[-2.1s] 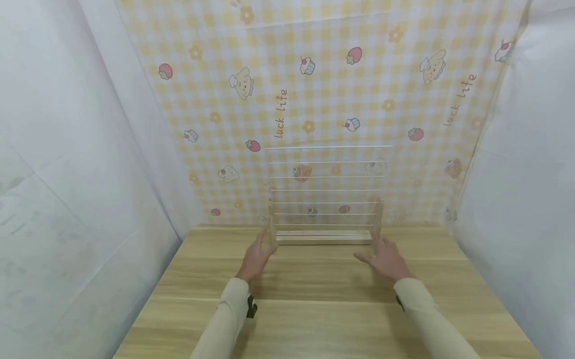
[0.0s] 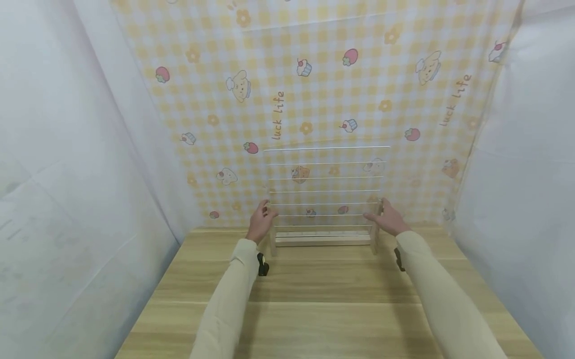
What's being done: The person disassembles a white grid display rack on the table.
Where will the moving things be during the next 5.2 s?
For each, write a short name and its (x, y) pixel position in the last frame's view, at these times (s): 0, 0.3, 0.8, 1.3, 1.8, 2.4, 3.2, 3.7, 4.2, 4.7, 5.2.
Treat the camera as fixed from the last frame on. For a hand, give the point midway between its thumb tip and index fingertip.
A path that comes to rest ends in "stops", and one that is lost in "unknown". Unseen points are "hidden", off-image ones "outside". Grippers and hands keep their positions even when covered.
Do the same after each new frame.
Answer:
white wire grid panel: (324, 193) (324, 194) (321, 200) (315, 207) stops
wooden rack base: (323, 238) (323, 238) (320, 244) (317, 251) stops
left hand: (269, 205) (270, 205) (261, 215) (258, 227) (257, 232) stops
right hand: (373, 207) (372, 207) (368, 205) (362, 207) (359, 208) (353, 199) (315, 209) (308, 212) stops

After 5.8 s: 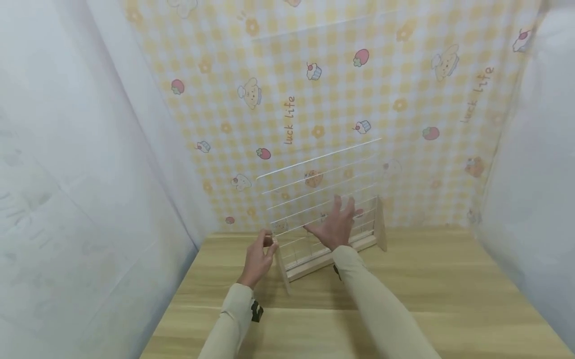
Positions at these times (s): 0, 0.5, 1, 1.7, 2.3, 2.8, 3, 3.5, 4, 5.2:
white wire grid panel: (324, 209) (324, 190) (322, 164) (337, 171) (361, 205) (377, 226) (383, 236) (391, 247) (396, 258) (410, 283)
wooden rack base: (332, 257) (332, 257) (332, 256) (331, 257) (330, 257) (330, 256) (331, 256) (329, 258) (325, 262) (314, 269)
left hand: (273, 242) (273, 241) (274, 241) (273, 239) (273, 240) (273, 239) (275, 238) (274, 246) (271, 257) (267, 278)
right hand: (316, 211) (316, 192) (315, 170) (332, 176) (356, 208) (371, 228) (378, 237) (387, 247) (392, 258) (400, 285)

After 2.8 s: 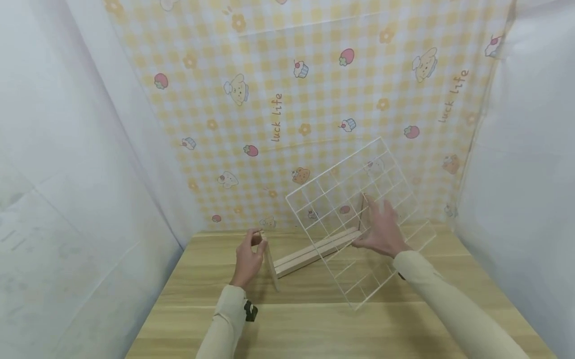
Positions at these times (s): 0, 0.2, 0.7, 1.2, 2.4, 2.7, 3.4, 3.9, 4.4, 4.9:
white wire grid panel: (362, 221) (368, 230) (376, 241) (381, 251) (393, 275) (391, 281) (378, 286) (373, 284) (369, 281) (367, 277)
wooden rack base: (318, 251) (318, 251) (317, 253) (313, 257) (302, 264) (303, 264) (295, 264) stops
left hand: (262, 236) (263, 235) (263, 243) (260, 254) (256, 275) (259, 278) (272, 289) (273, 288) (276, 289) (279, 289)
right hand: (357, 223) (363, 232) (372, 241) (376, 251) (385, 277) (383, 282) (371, 291) (368, 289) (368, 285) (368, 282)

